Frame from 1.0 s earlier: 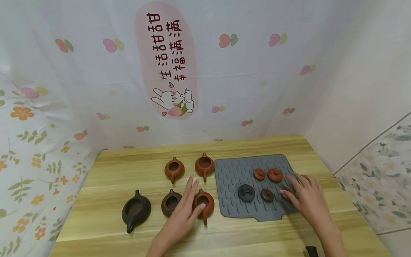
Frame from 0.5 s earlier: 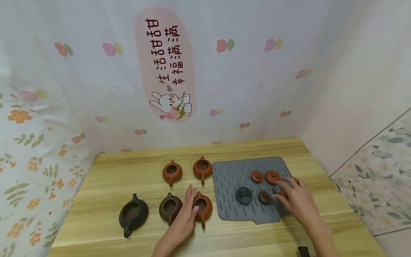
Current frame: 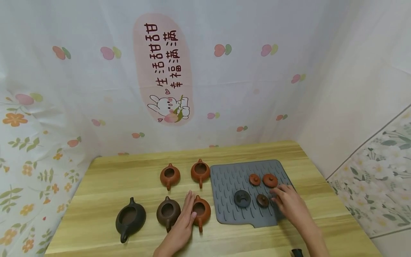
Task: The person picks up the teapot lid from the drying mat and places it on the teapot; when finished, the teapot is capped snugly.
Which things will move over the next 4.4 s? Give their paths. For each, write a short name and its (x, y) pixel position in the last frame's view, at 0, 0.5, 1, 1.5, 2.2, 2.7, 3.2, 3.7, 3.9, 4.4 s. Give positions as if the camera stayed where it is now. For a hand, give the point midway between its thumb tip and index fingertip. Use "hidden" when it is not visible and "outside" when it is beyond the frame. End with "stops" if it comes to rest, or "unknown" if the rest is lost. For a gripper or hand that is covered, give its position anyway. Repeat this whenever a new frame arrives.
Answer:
red clay teapot lid: (281, 198) (282, 199) (282, 198) (279, 194) (240, 195) (236, 195) (231, 197) (228, 199) (226, 199) (218, 200)
right hand: (273, 198) (287, 194) (288, 199) (285, 193) (244, 195) (240, 196) (235, 198) (232, 199) (229, 199) (222, 199)

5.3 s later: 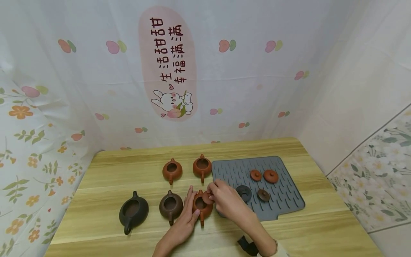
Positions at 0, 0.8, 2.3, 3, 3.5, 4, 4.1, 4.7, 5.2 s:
red clay teapot lid: (208, 198) (201, 201) stops
left hand: (201, 199) (201, 199) (202, 199) (202, 199) (201, 198) (177, 190) (172, 193) (170, 203) (170, 202)
right hand: (212, 196) (207, 198) (204, 199) (203, 199) (249, 184) (272, 186) (271, 186) (268, 189) (265, 193)

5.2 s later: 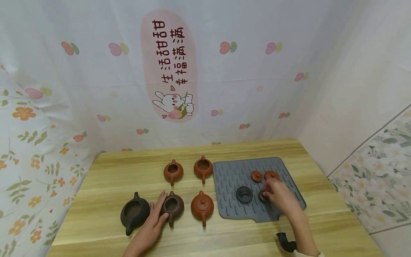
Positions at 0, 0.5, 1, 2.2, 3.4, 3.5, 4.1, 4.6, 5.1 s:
dark brown teapot lid: (264, 196) (264, 195) (260, 188) (212, 196) (187, 199) (185, 199) (177, 199) (173, 202) (171, 204)
right hand: (266, 194) (266, 196) (262, 188) (214, 197) (188, 199) (186, 199) (178, 199) (174, 200) (172, 202)

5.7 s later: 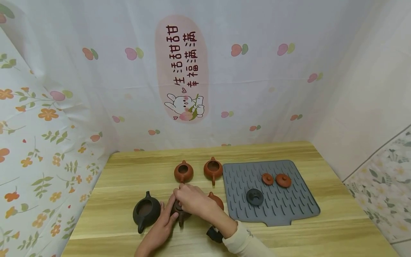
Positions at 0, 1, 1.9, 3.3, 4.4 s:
left hand: (180, 202) (181, 202) (181, 204) (163, 198) (147, 204)
right hand: (181, 202) (181, 203) (246, 182) (257, 188) (256, 194)

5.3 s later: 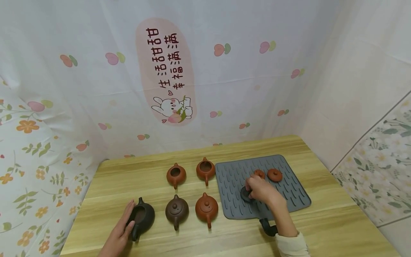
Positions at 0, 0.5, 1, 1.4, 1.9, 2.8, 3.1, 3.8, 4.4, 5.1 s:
black teapot lid: (248, 194) (248, 194) (248, 193) (248, 194) (247, 194) (248, 193) (245, 194) (239, 197) (236, 198) (223, 198)
right hand: (251, 195) (251, 193) (250, 194) (250, 193) (250, 193) (250, 193) (249, 194) (244, 196) (240, 200) (226, 198)

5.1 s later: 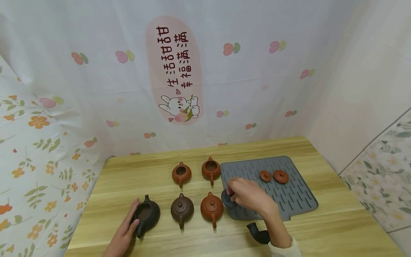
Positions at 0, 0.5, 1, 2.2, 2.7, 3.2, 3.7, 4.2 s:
black teapot lid: (229, 198) (207, 199) (192, 200) (169, 201) (160, 200) (153, 199) (148, 203) (145, 206)
right hand: (233, 198) (211, 197) (197, 196) (172, 197) (164, 197) (160, 193) (153, 200) (148, 202)

